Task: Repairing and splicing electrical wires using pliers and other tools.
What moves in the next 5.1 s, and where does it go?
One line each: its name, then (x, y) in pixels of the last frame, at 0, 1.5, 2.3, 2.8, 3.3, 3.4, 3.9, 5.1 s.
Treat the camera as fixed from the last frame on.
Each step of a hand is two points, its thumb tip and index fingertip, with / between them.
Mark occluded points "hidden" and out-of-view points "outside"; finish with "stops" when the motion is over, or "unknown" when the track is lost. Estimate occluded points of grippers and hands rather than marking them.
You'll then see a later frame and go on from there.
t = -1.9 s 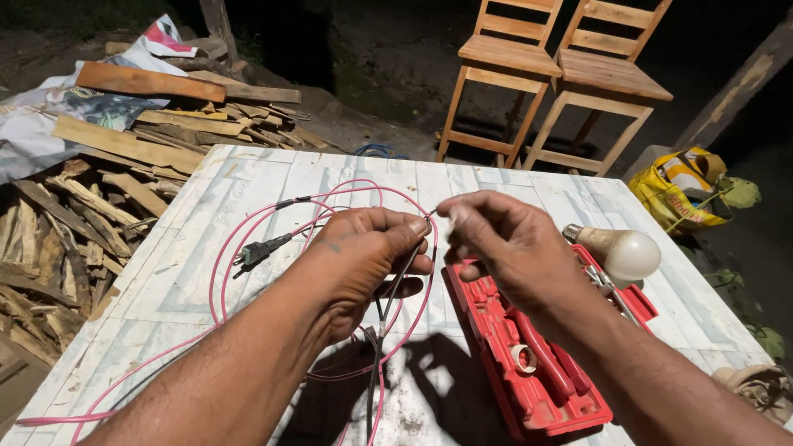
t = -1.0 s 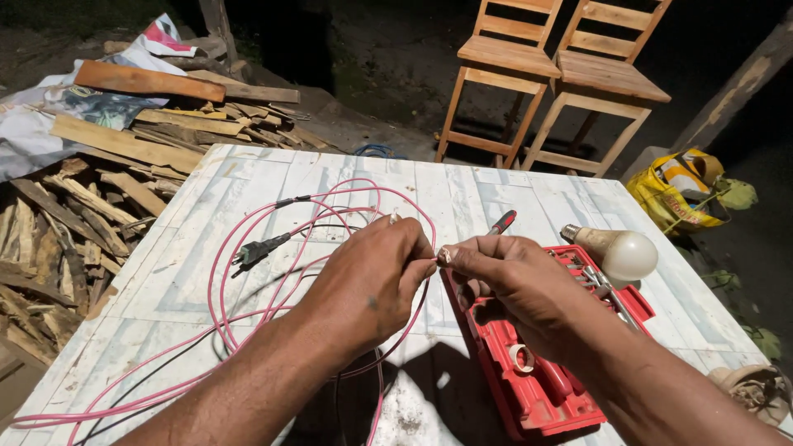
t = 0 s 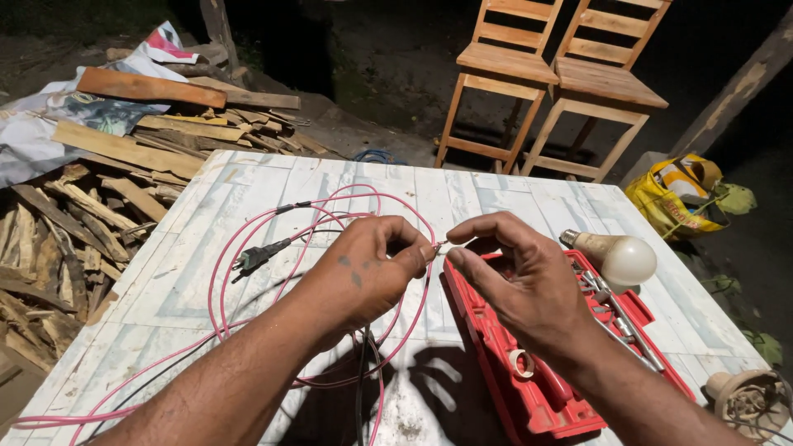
red-handled pliers: (549, 372) (521, 316) (585, 257) (516, 274) (516, 272) (519, 273) (518, 325) (484, 275)
left hand: (430, 250)/(426, 262) (411, 231)/(404, 247) (427, 242)/(423, 254) (421, 252)/(421, 265) (425, 260)/(427, 273) (425, 262)/(426, 274) (421, 275)/(411, 271) (429, 242)/(419, 247)
right hand: (460, 255)/(454, 234) (512, 326)/(538, 322) (589, 269)/(569, 250) (538, 328)/(510, 277) (526, 302)/(509, 270) (532, 304)/(510, 269) (546, 342)/(514, 358) (501, 324)/(472, 298)

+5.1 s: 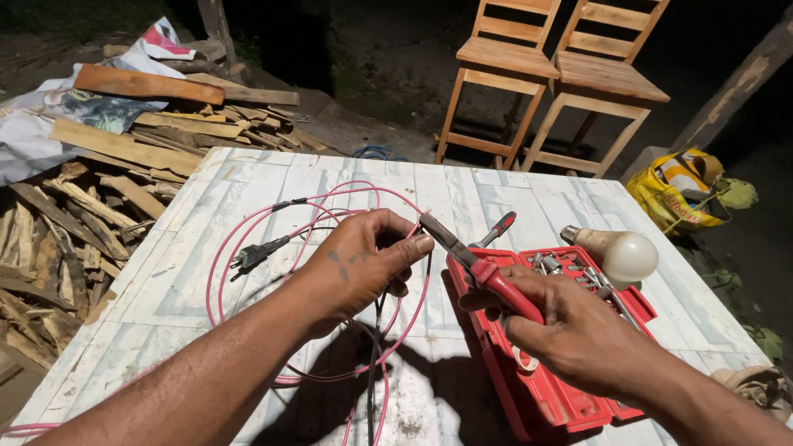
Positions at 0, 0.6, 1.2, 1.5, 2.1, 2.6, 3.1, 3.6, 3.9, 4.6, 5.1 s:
red-handled pliers: (488, 275) (509, 273) (521, 270) (522, 282) (498, 246) (495, 217) (493, 216) (496, 254) (496, 249) (489, 262) (497, 274)
left hand: (431, 242)/(421, 247) (416, 236)/(424, 256) (426, 256)/(423, 279) (433, 266)/(431, 280) (440, 248)/(437, 255) (444, 239)/(443, 259) (463, 253)/(450, 277) (467, 271)/(448, 281) (458, 254)/(444, 267) (465, 250)/(461, 271) (462, 253)/(456, 274)
right hand: (505, 324)/(475, 299) (534, 324)/(496, 286) (550, 298)/(514, 264) (561, 323)/(527, 305) (472, 264)/(477, 295) (466, 244)/(456, 234) (472, 250)/(461, 243) (478, 256)/(460, 282) (467, 254)/(454, 269) (482, 239)/(464, 256) (502, 224)/(481, 247)

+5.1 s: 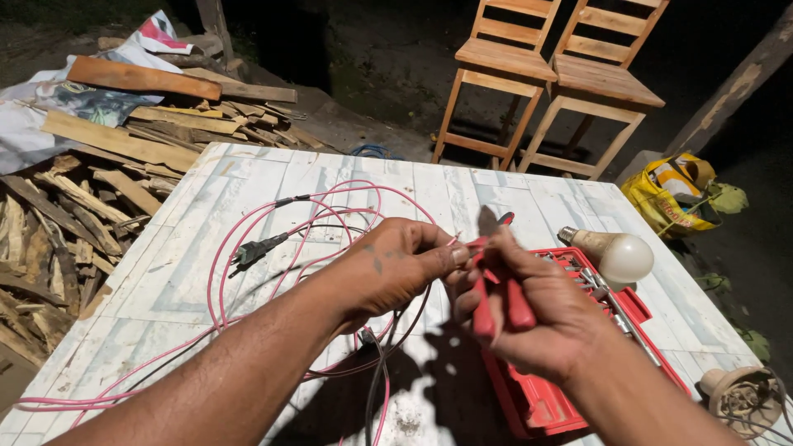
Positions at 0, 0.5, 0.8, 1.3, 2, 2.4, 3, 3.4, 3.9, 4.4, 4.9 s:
pink and black wires with plug: (301, 249) (309, 251) (306, 252) (307, 247) (307, 246) (311, 232) (302, 247) stops
red-handled pliers: (498, 273) (531, 217) (497, 206) (518, 241) (520, 258) (532, 258) (541, 291) (537, 274) (514, 196) (511, 211) (520, 256)
left hand: (465, 251)/(458, 272) (451, 246)/(461, 271) (463, 255)/(462, 281) (449, 239)/(449, 257) (433, 212)/(439, 245) (451, 227)/(447, 258) (451, 255)/(448, 266) (437, 239)/(436, 244) (453, 231)/(451, 262) (461, 252)/(463, 267) (399, 240)/(401, 225)
right hand: (505, 223)/(483, 246) (506, 237)/(501, 255) (473, 238)/(466, 250) (503, 275)/(489, 270) (548, 310)/(494, 271) (569, 312)/(510, 277) (565, 345)/(540, 333) (522, 310)/(494, 301) (483, 237)/(471, 226) (486, 230)/(472, 249) (501, 275)/(514, 293)

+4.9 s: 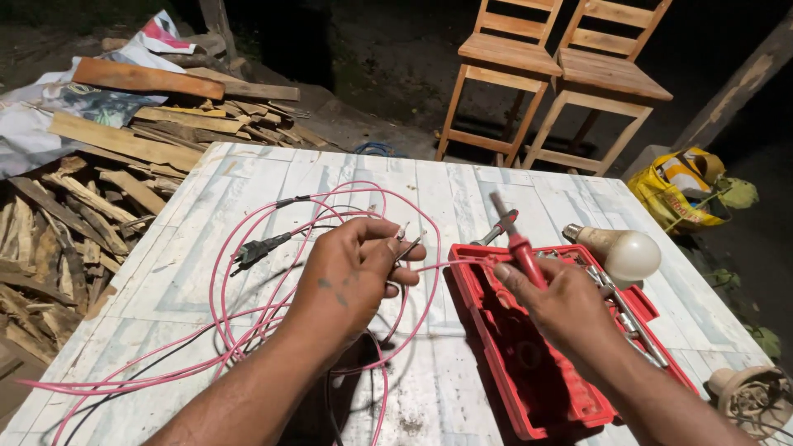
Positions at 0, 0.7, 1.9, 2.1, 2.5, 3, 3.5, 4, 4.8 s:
pink and black wires with plug: (304, 249) (305, 252) (299, 248) (300, 241) (279, 224) (298, 225) (293, 272) (289, 279) (297, 267)
red-handled pliers: (520, 253) (511, 332) stops
left hand: (397, 238)/(399, 222) (447, 247)/(445, 254) (439, 222)/(428, 230) (422, 215)/(428, 228) (402, 217)/(420, 237) (439, 201)/(435, 215) (433, 206)/(429, 201) (436, 204)/(431, 211) (440, 215)/(442, 231)
right hand: (501, 272)/(514, 290) (502, 255)/(496, 249) (452, 213)/(443, 216) (448, 213)/(438, 218) (427, 204)/(420, 210) (452, 198)/(442, 206) (452, 197)/(440, 205) (456, 202)/(451, 206) (460, 211)/(444, 216)

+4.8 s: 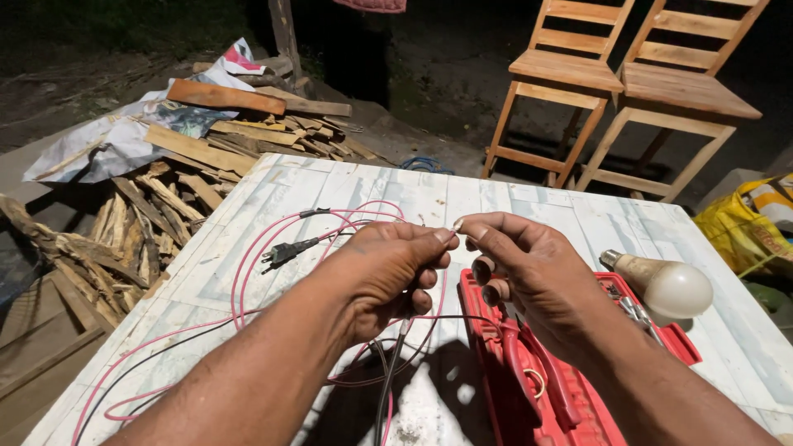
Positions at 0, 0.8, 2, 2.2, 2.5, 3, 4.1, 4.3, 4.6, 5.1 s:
pink and black wires with plug: (307, 276) (313, 270) (294, 300) (294, 298) (292, 298) (296, 295) (287, 305) (278, 313) (288, 304) (290, 303)
left hand: (453, 235)/(457, 251) (467, 240)/(479, 264) (475, 268)/(461, 274) (476, 271)/(461, 276) (471, 268)/(462, 271) (467, 275)/(463, 274) (434, 256)/(422, 269) (401, 246)/(394, 260) (411, 239)/(412, 254) (419, 235)/(425, 244)
right hand: (475, 232)/(461, 237) (497, 236)/(484, 236) (498, 263)/(486, 266) (499, 262)/(487, 269) (499, 269)/(495, 268) (489, 278)/(491, 269) (452, 253)/(463, 257) (556, 221)/(554, 234) (530, 263)/(523, 263) (523, 343)/(558, 333)

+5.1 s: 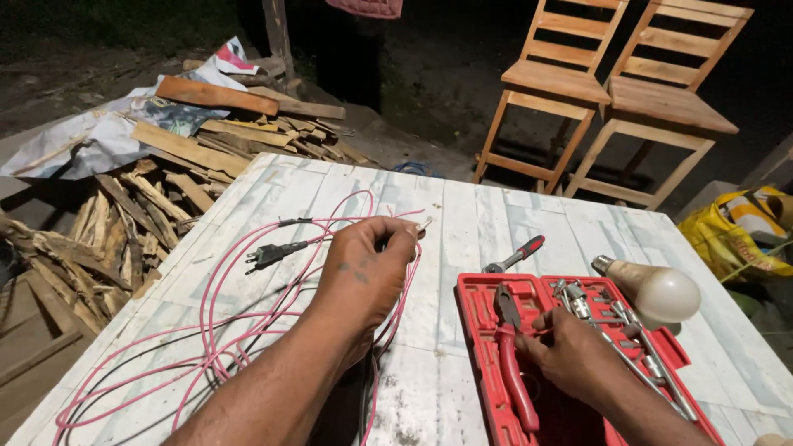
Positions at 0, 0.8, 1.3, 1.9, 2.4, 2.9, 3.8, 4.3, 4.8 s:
red-handled pliers: (513, 347) (541, 345) (516, 349) (523, 392) stops
left hand: (414, 231)/(419, 239) (414, 235)/(425, 251) (424, 242)/(432, 253) (448, 265)/(441, 270) (454, 285)/(442, 285) (452, 256)/(453, 266) (443, 251)/(440, 265) (455, 267)/(443, 267) (452, 255)/(447, 259)
right hand: (512, 339)/(545, 329) (548, 329)/(544, 349) (529, 336)/(539, 320) (475, 270)/(474, 253) (464, 282)/(478, 283) (477, 264)/(463, 278) (459, 248)/(460, 259) (482, 255)/(478, 267) (472, 297)/(476, 315)

